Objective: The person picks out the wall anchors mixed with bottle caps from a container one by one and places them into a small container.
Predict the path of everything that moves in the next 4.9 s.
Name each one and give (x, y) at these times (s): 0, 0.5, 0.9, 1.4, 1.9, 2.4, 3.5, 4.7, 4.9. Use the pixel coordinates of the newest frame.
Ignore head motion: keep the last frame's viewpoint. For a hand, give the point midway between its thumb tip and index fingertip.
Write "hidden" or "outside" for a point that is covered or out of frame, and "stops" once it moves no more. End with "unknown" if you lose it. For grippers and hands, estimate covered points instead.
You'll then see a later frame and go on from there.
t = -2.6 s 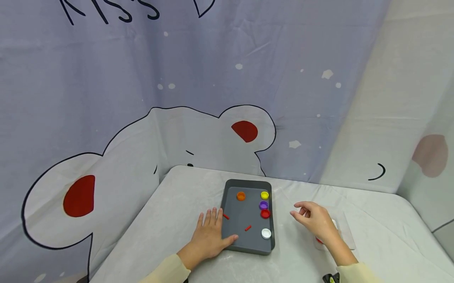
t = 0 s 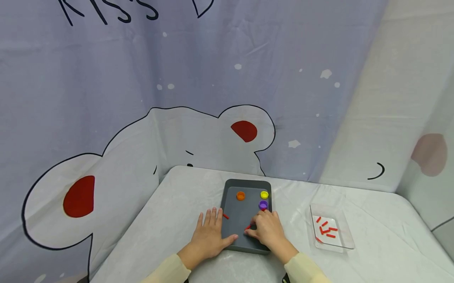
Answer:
red wall anchor: (248, 228) (248, 228) (248, 228) (249, 227) (249, 226) (251, 218) (284, 209) (326, 211) (314, 225)
right hand: (247, 228) (246, 229) (244, 230) (244, 229) (246, 227) (248, 218) (281, 210) (321, 210) (321, 210)

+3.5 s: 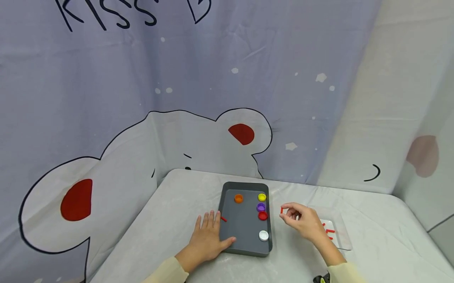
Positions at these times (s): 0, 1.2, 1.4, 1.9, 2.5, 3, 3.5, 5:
red wall anchor: (282, 211) (323, 212) (312, 227) hidden hidden hidden hidden hidden
right hand: (278, 211) (318, 212) (318, 211) (293, 207) (255, 210) (234, 214) (225, 217) (223, 219)

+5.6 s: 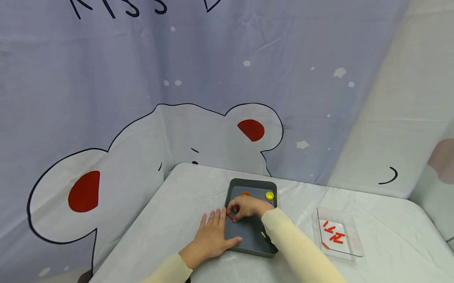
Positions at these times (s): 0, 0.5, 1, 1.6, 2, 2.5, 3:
red wall anchor: (231, 217) (230, 217) (230, 218) (232, 217) (239, 207) (261, 203) (286, 203)
right hand: (229, 216) (228, 217) (228, 217) (231, 217) (238, 208) (258, 205) (281, 205)

